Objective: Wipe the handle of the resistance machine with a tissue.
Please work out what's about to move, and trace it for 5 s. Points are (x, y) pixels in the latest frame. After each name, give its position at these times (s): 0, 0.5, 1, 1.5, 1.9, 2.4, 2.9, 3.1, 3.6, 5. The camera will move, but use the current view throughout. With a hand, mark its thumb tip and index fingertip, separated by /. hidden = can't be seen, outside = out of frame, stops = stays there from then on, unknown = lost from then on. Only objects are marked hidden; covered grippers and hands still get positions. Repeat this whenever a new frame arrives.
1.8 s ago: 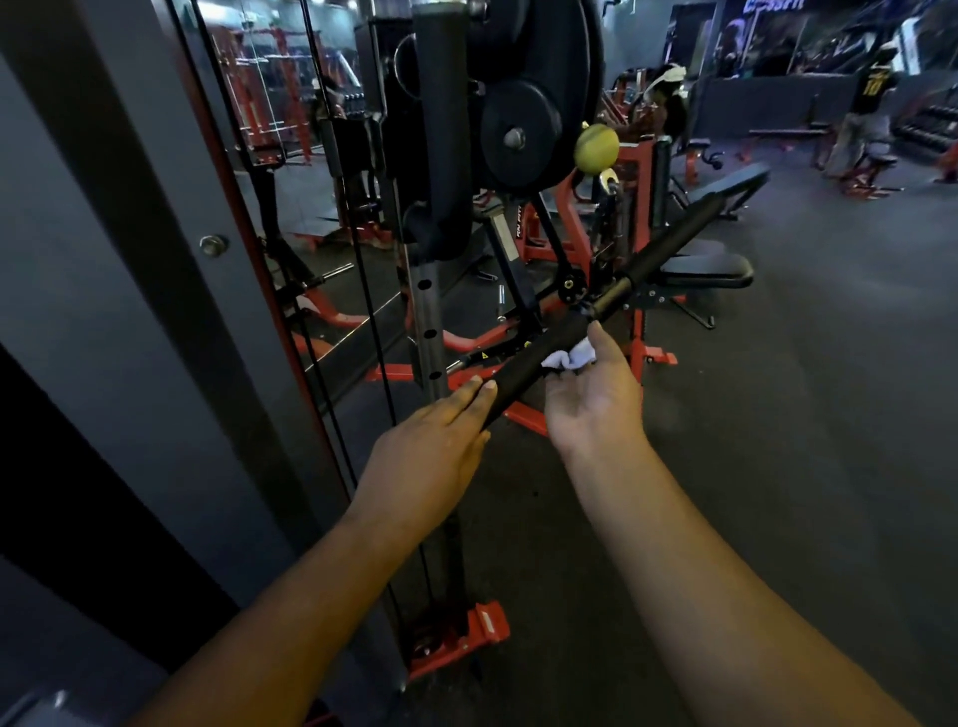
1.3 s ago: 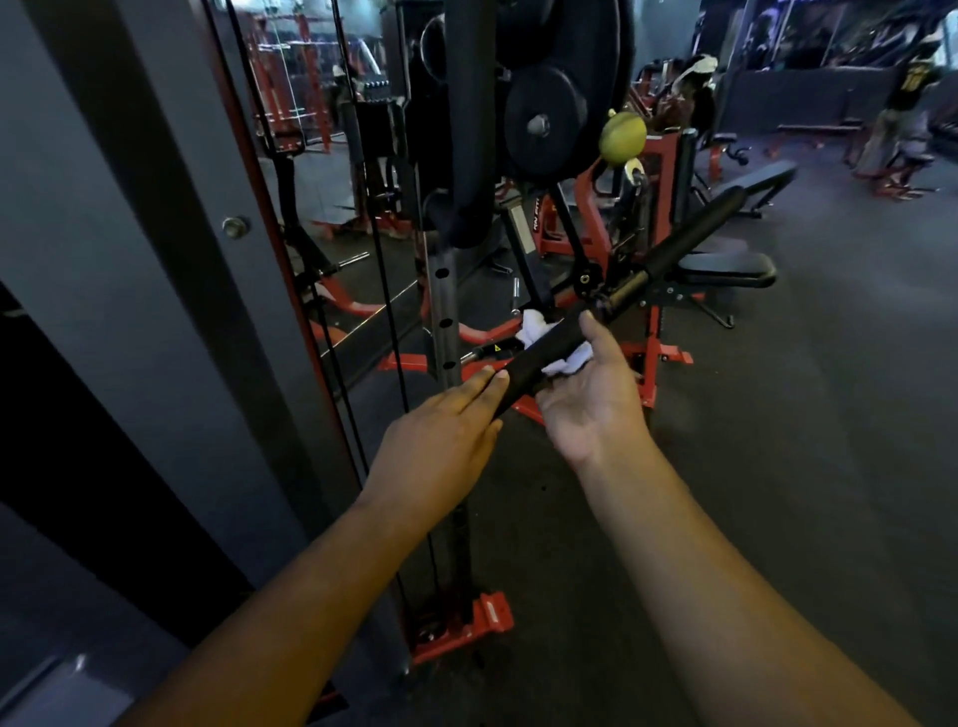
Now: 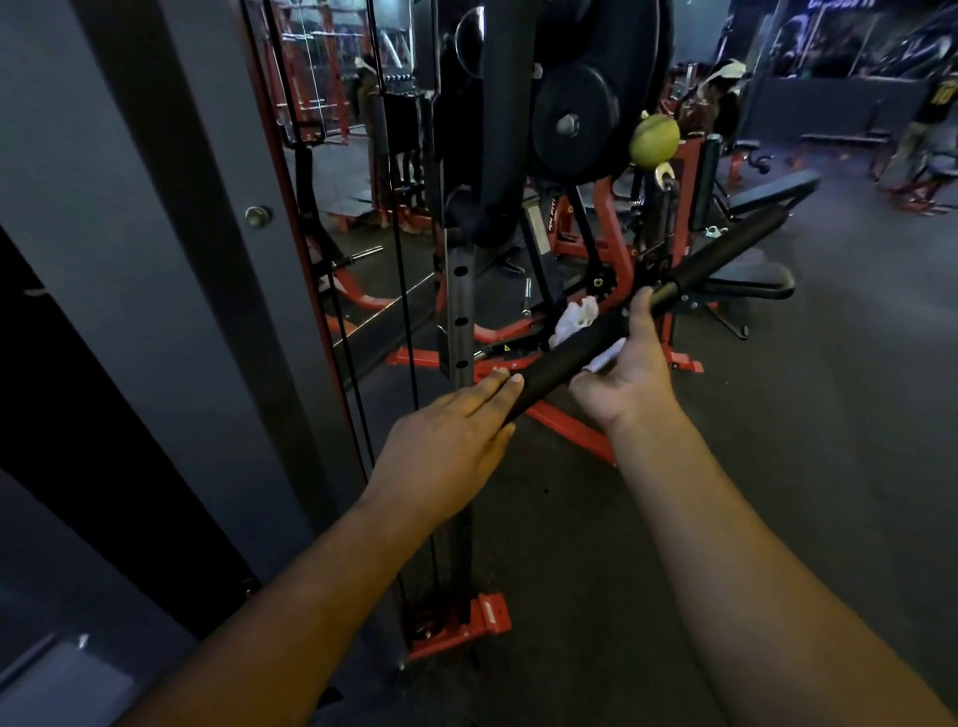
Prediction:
white tissue: (578, 319) (584, 313) (575, 318) (595, 311) (577, 331) (562, 340) (516, 371) (595, 402) (529, 379) (618, 371)
black straight cable bar handle: (636, 307) (641, 305) (644, 299) (654, 294) (652, 304) (647, 306) (643, 304) (639, 305) (623, 304) (638, 309)
left hand: (508, 424)/(515, 366) (512, 418)/(520, 358) (513, 425)/(518, 369) (521, 421)/(526, 364) (520, 432)/(526, 377) (530, 430)/(537, 369) (527, 425)/(527, 354) (498, 439)/(492, 369) (487, 443)/(481, 390) (517, 451)/(509, 400)
right hand: (629, 280)/(580, 302) (650, 272)/(589, 300) (615, 277)/(579, 303) (627, 265)/(586, 296) (616, 291)/(575, 309) (585, 310)/(561, 326) (552, 379)/(527, 380) (611, 394)/(595, 386) (532, 442)/(510, 384) (621, 368)/(607, 357)

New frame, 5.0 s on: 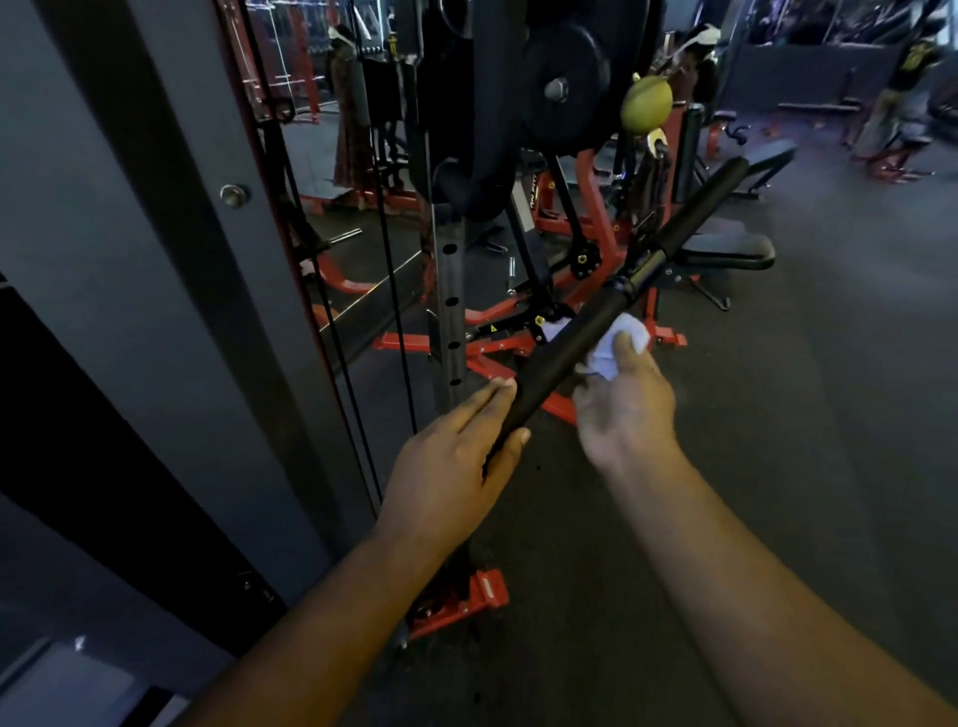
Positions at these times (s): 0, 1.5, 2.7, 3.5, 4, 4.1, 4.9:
white tissue: (614, 345) (546, 383) (607, 299) (554, 319) (554, 332) (542, 378) (613, 331)
black straight cable bar handle: (635, 280) (645, 263) (644, 268) (643, 270) (636, 269) (635, 265) (656, 264)
left hand: (518, 429)/(506, 379) (518, 403)/(522, 345) (531, 408)/(517, 363) (522, 414)/(509, 368) (518, 418)/(506, 373) (515, 419)/(505, 372) (543, 416)/(531, 370)
right hand: (617, 341)/(602, 330) (583, 316)/(521, 337) (615, 333)/(608, 294) (553, 351)/(525, 328) (557, 390)/(543, 352) (566, 410)/(550, 376) (650, 303)/(612, 302)

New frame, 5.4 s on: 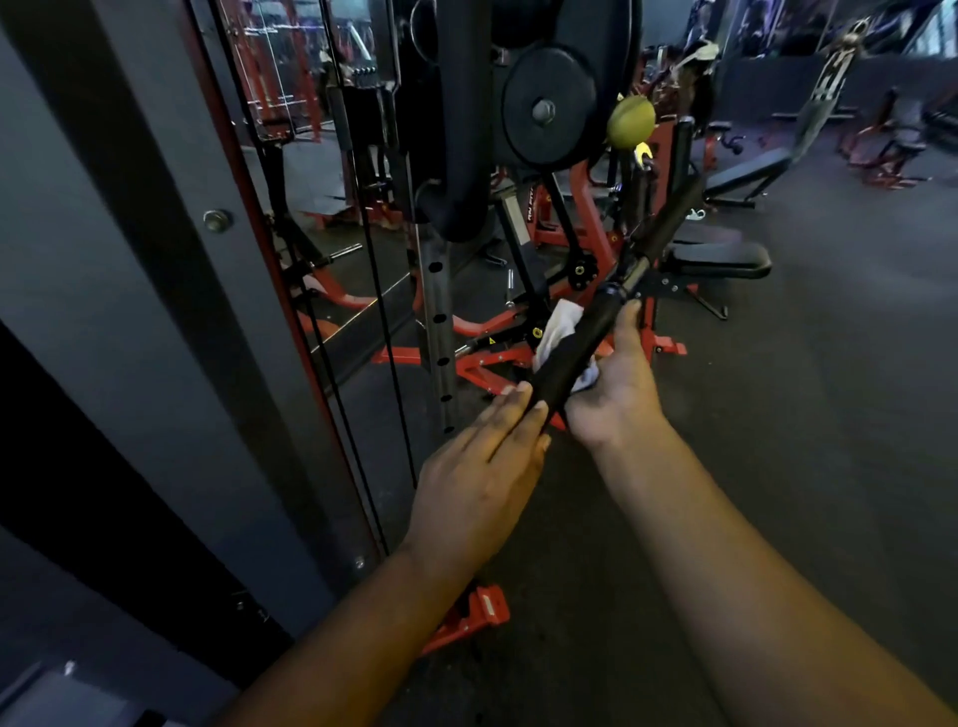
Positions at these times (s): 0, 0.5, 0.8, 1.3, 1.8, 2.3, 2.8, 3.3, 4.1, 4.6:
white tissue: (560, 333) (553, 445) (640, 300) (496, 409) (496, 403) (522, 359) (527, 357) (568, 325) (532, 419) (547, 325)
black straight cable bar handle: (629, 279) (630, 283) (624, 279) (618, 278) (616, 282) (621, 285) (617, 276) (640, 280) (638, 278) (633, 260)
left hand: (533, 444)/(529, 404) (528, 434)/(516, 377) (519, 447)/(510, 380) (482, 429)/(462, 352) (486, 430)/(452, 350) (494, 428)/(482, 365) (499, 427)/(497, 376) (509, 430)/(508, 380) (521, 422)/(510, 351) (528, 415)/(526, 352)
right hand: (627, 293)/(560, 332) (556, 438)/(528, 427) (645, 320)/(632, 287) (532, 453)/(502, 409) (522, 455)/(491, 417) (534, 411)/(505, 382) (537, 416)/(524, 370) (600, 310)/(570, 311) (566, 391)/(498, 396) (613, 305)/(552, 322)

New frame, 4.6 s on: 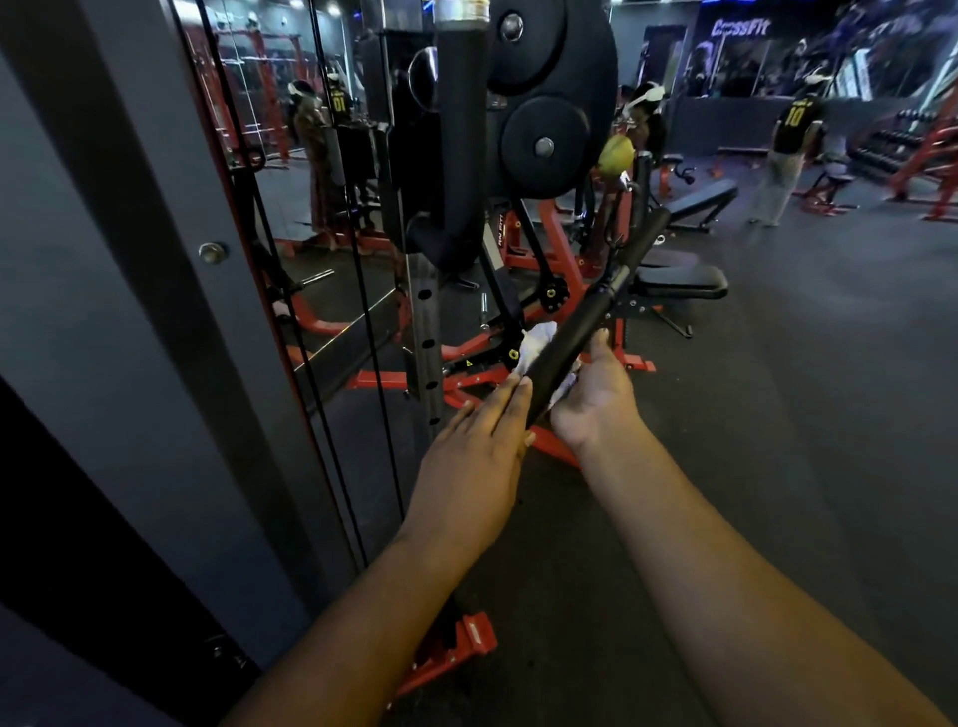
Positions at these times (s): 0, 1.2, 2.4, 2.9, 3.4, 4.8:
white tissue: (537, 348) (555, 340) (694, 592) (867, 681) (887, 668) (835, 431)
left hand: (525, 435)/(521, 374) (511, 437)/(481, 364) (670, 537)/(681, 542) (848, 594)/(854, 614) (864, 643)/(842, 626) (785, 405)/(776, 378)
right hand: (600, 327)/(542, 344) (573, 357)/(561, 325) (758, 617)/(752, 618) (927, 685)/(892, 653) (939, 644)/(913, 642) (894, 447)/(903, 442)

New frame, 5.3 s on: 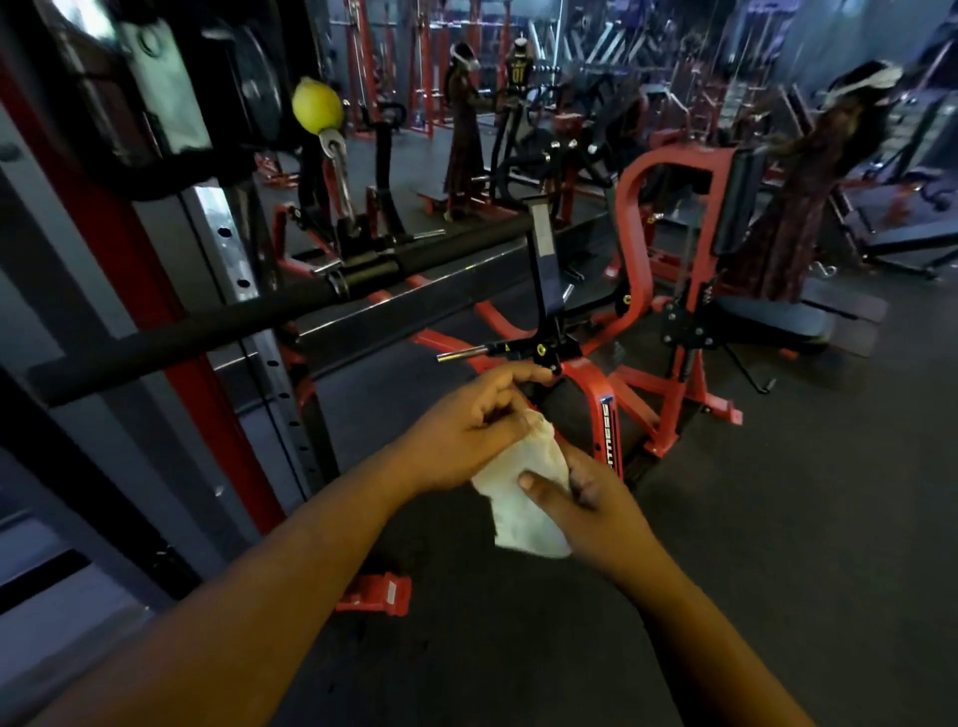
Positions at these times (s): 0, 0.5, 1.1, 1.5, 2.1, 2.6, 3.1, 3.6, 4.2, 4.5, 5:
white tissue: (524, 483) (436, 404) (441, 278) (409, 246) (471, 239) (412, 254) (504, 239) (482, 239) (421, 248) (523, 231) (527, 230)
black straight cable bar handle: (364, 276) (364, 276) (375, 265) (379, 279) (391, 282) (396, 281) (400, 289) (398, 287) (399, 283) stops
left hand: (531, 413)/(545, 371) (406, 392)/(422, 371) (335, 295)/(330, 247) (364, 281)/(338, 267) (378, 273)/(344, 268) (391, 281)/(350, 274) (385, 274)/(343, 274) (386, 276)/(347, 276) (392, 275)/(355, 274) stops
right hand: (524, 476)/(521, 451) (462, 400)/(452, 375) (456, 270)/(456, 260) (405, 293)/(392, 245) (477, 251)/(461, 231) (381, 266)/(421, 261) (481, 238)/(507, 249) (453, 259)/(486, 246) (398, 305)/(424, 240) (492, 268)/(527, 227) (420, 287)/(423, 254)

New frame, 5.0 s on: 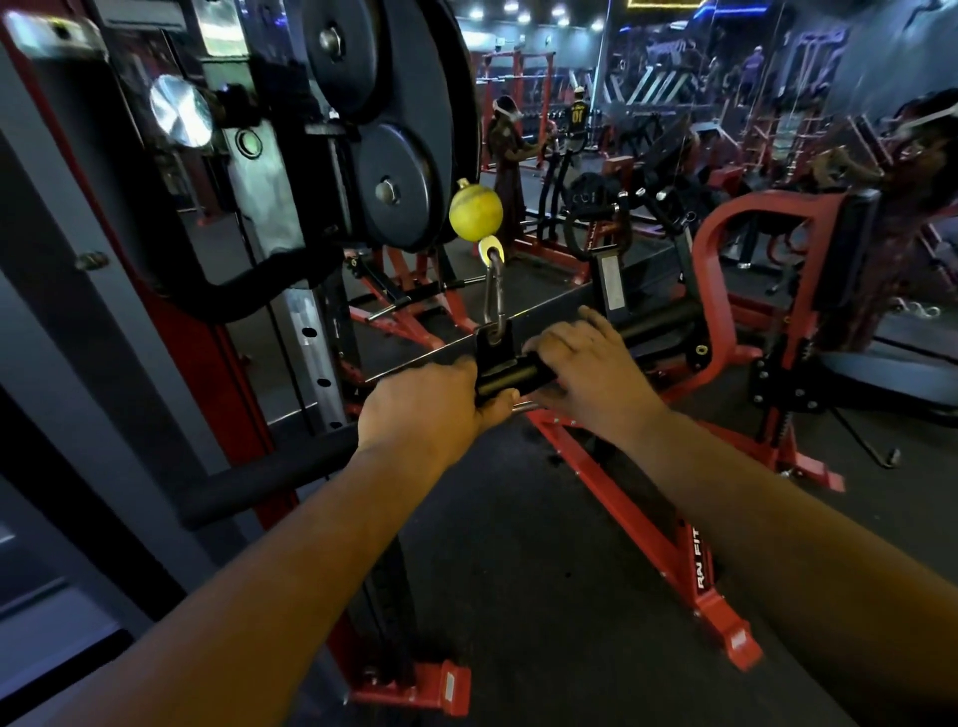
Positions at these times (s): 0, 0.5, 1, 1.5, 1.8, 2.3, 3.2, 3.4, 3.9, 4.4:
white tissue: (651, 316) (653, 313) (668, 355) (632, 332) (657, 281) (630, 287) (589, 300) (523, 335) (603, 338) hidden
left hand: (514, 388)/(462, 385) (508, 393)/(455, 386) (494, 390)/(442, 381) (501, 388)/(449, 382) (516, 390)/(463, 384) (506, 394)/(453, 389) (516, 393)/(464, 387) stops
right hand: (528, 393)/(530, 352) (676, 359)/(657, 305) (680, 368)/(675, 337) (618, 329)/(614, 319) (697, 262)/(662, 281) (692, 263)/(638, 291) (628, 289)/(574, 309) (565, 332)/(516, 350) (616, 351)/(605, 337) (513, 378)/(536, 358)

